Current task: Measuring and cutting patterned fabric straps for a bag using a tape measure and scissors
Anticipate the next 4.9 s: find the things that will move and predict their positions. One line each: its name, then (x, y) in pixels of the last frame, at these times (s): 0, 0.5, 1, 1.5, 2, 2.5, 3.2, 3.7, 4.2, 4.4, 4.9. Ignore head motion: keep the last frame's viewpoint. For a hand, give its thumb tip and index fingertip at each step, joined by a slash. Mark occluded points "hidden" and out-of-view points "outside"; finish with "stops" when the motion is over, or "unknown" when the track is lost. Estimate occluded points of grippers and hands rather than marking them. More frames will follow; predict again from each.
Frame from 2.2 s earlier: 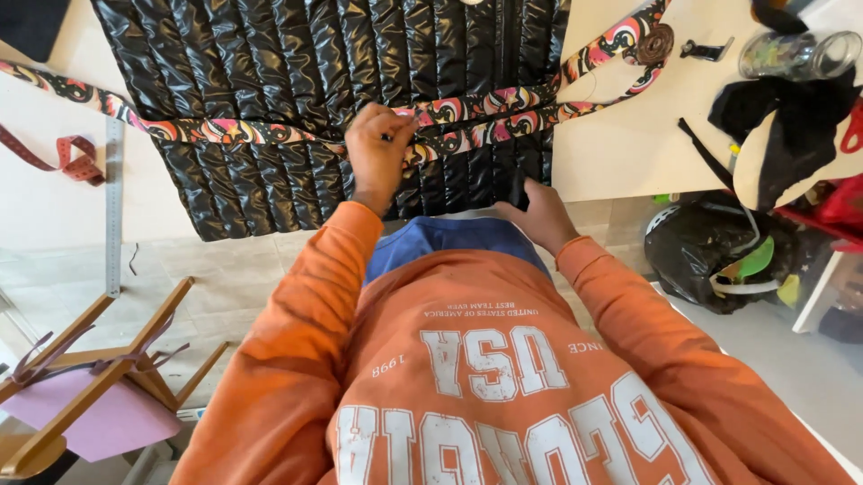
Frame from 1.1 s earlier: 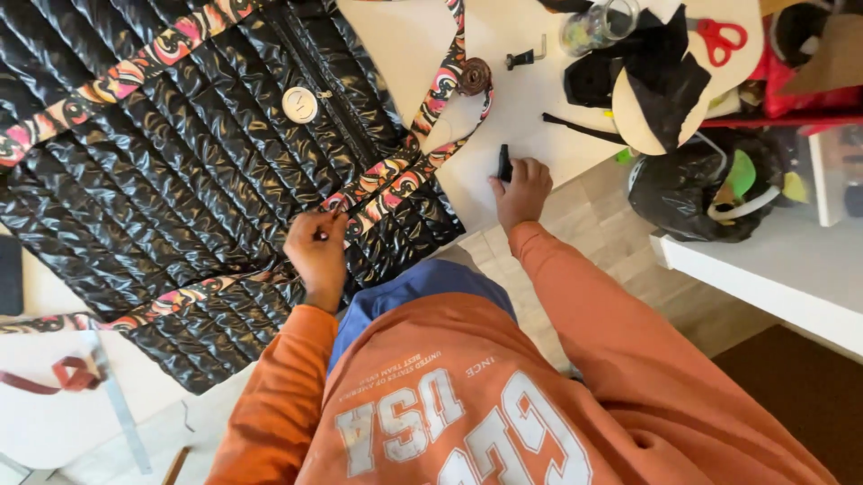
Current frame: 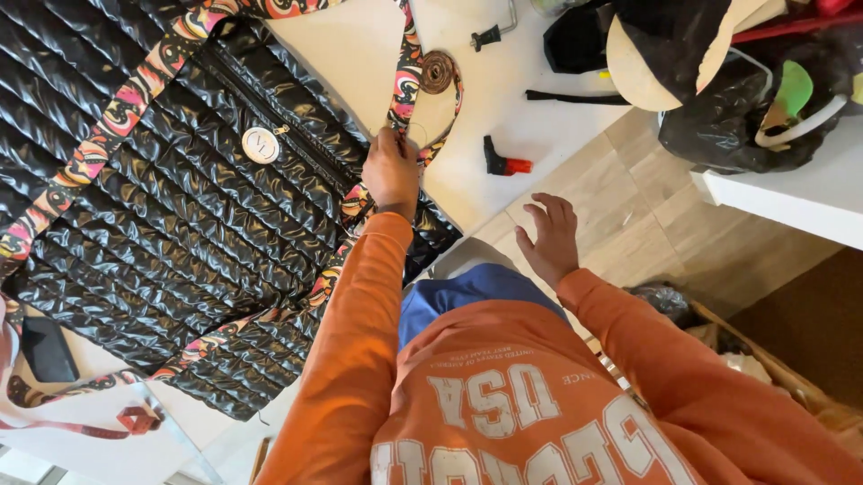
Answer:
red-handled scissors: outside outside outside outside outside outside outside outside outside outside (652, 137)
long colourful patterned strap: (402, 137) (387, 180) (383, 213) (397, 131) (397, 148) (400, 131) (394, 130) (390, 112) (363, 204) (363, 204) (278, 293)
left hand: (410, 145)/(399, 142) (403, 190)/(389, 202) (429, 242)/(421, 248) (408, 155)/(385, 120) (418, 150)/(418, 147) (415, 147)/(414, 123) (426, 143)/(420, 128) (404, 122)/(400, 122) (454, 265)/(453, 265) (414, 298)/(408, 293) (292, 315)/(280, 305)
right hand: (518, 228)/(526, 209) (508, 226)/(513, 207) (554, 247)/(563, 230) (693, 63)/(709, 38) outside outside outside outside outside outside (648, 172)/(665, 142)

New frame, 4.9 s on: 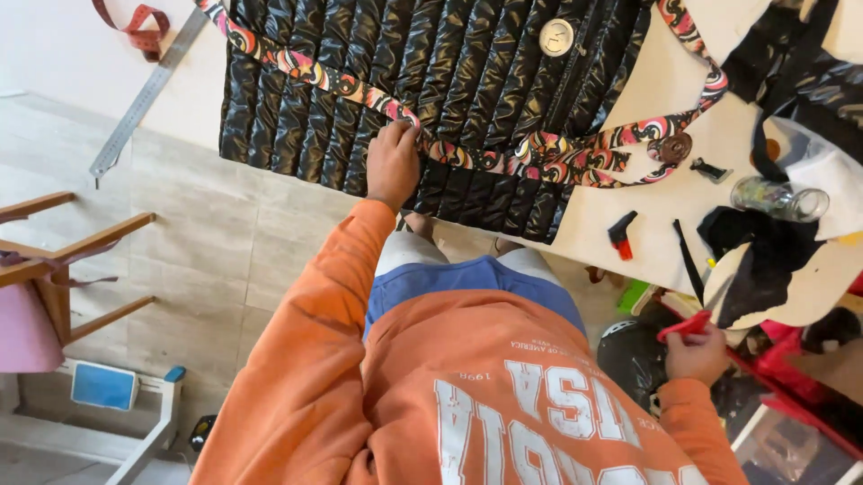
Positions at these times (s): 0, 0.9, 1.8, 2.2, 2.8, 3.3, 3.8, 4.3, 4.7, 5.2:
red-handled scissors: (700, 319) (614, 270) (591, 269) (602, 293) (622, 275) (583, 247) (550, 254) stops
long colourful patterned strap: (405, 119) (456, 150) (542, 147) (600, 144) (554, 147) (425, 119) (397, 103) (396, 108) (386, 110) (382, 111)
left hand: (410, 143)/(416, 127) (411, 174)/(408, 170) (547, 173)/(564, 164) (602, 163)/(605, 165) (565, 131)/(574, 135) (408, 113)/(427, 107) (404, 77)/(408, 92) (387, 98)/(396, 89) (379, 103)/(381, 91) (378, 107)/(376, 92)
right hand: (674, 335)/(701, 329) (602, 288)/(622, 271) (574, 280)/(598, 265) (574, 296)/(610, 284) (598, 282)/(629, 270) (560, 261)/(588, 242) (527, 266)/(551, 250) (518, 263)/(545, 248) (516, 265)/(543, 250) (525, 269)/(550, 254)

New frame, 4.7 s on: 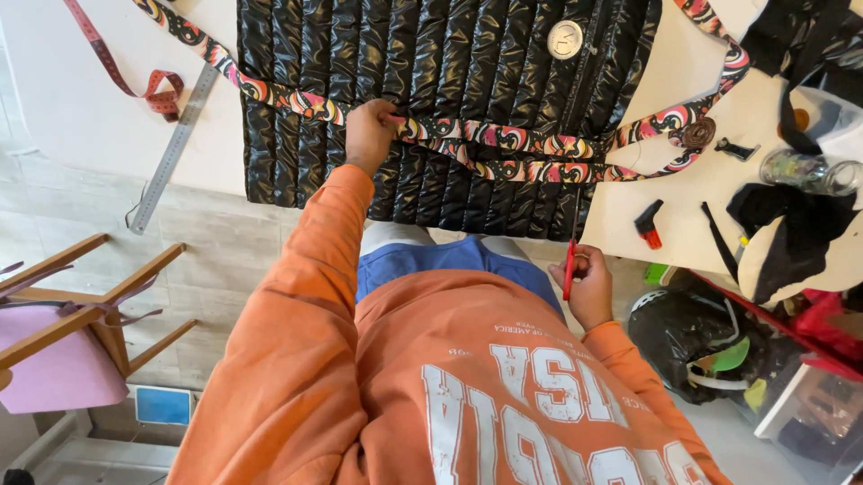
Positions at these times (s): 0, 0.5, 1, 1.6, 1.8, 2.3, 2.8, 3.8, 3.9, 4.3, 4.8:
red-handled scissors: (572, 251) (577, 251) (576, 256) (531, 227) (487, 227) (456, 218) (445, 210) (437, 184) stops
long colourful patterned strap: (402, 127) (398, 127) (399, 128) (437, 146) (438, 146) (432, 147) (425, 144) (418, 142) stops
left hand: (395, 122)/(395, 109) (394, 125)/(390, 111) (394, 132)/(389, 122) (440, 152)/(443, 159) (443, 150)/(442, 158) (436, 150)/(429, 163) (433, 147)/(421, 164) (438, 150)/(426, 164) stops
right hand: (550, 268)/(575, 250) (559, 271)/(583, 253) (556, 272)/(580, 254) (515, 254)/(521, 230) (477, 252)/(477, 241) (440, 236)/(442, 236) (427, 226)/(429, 219) (414, 193)/(421, 201) stops

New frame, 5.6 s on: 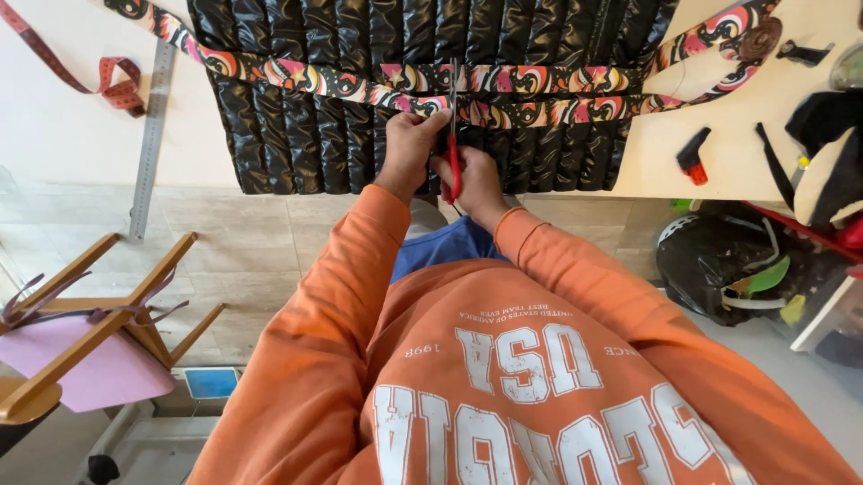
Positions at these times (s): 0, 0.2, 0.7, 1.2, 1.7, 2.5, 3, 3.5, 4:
red-handled scissors: (453, 143) (448, 148) (447, 145) (448, 144) (454, 134) (730, 136) (738, 117) (734, 142) (734, 142)
long colourful patterned strap: (421, 104) (416, 104) (414, 105) (409, 98) (394, 94) (390, 100) (397, 109) (407, 107) (411, 106)
roll of patterned strap: (758, 38) (758, 38) (758, 38) (758, 38) (758, 38) (758, 38) (758, 38) outside hidden
left hand: (443, 114)/(433, 126) (441, 113)/(430, 126) (441, 117)/(434, 133) (435, 96)/(430, 111) (421, 91)/(414, 103) (394, 107)/(391, 118) (397, 111)/(397, 122) (411, 113)/(414, 122) (415, 115)/(413, 125)
right hand: (427, 161)/(436, 176) (430, 167)/(438, 181) (431, 164)/(439, 178) (428, 164)/(435, 177) (436, 159)/(445, 159) (726, 166)/(756, 153) (747, 112)/(783, 99) outside unknown

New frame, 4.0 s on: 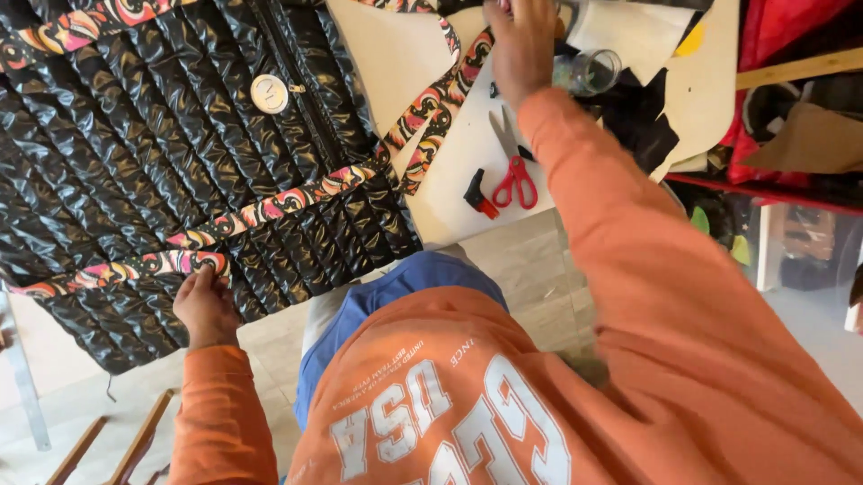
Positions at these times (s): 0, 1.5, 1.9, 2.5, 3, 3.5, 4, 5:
black and red torch lighter: (477, 195) (245, 307) (234, 303) (236, 298) (236, 301) (229, 306) (232, 307) (242, 304)
long colourful patterned strap: (197, 263) (174, 274) (179, 272) stops
left hand: (206, 267)/(205, 277) (192, 283)/(182, 270) (199, 283)/(188, 272) stops

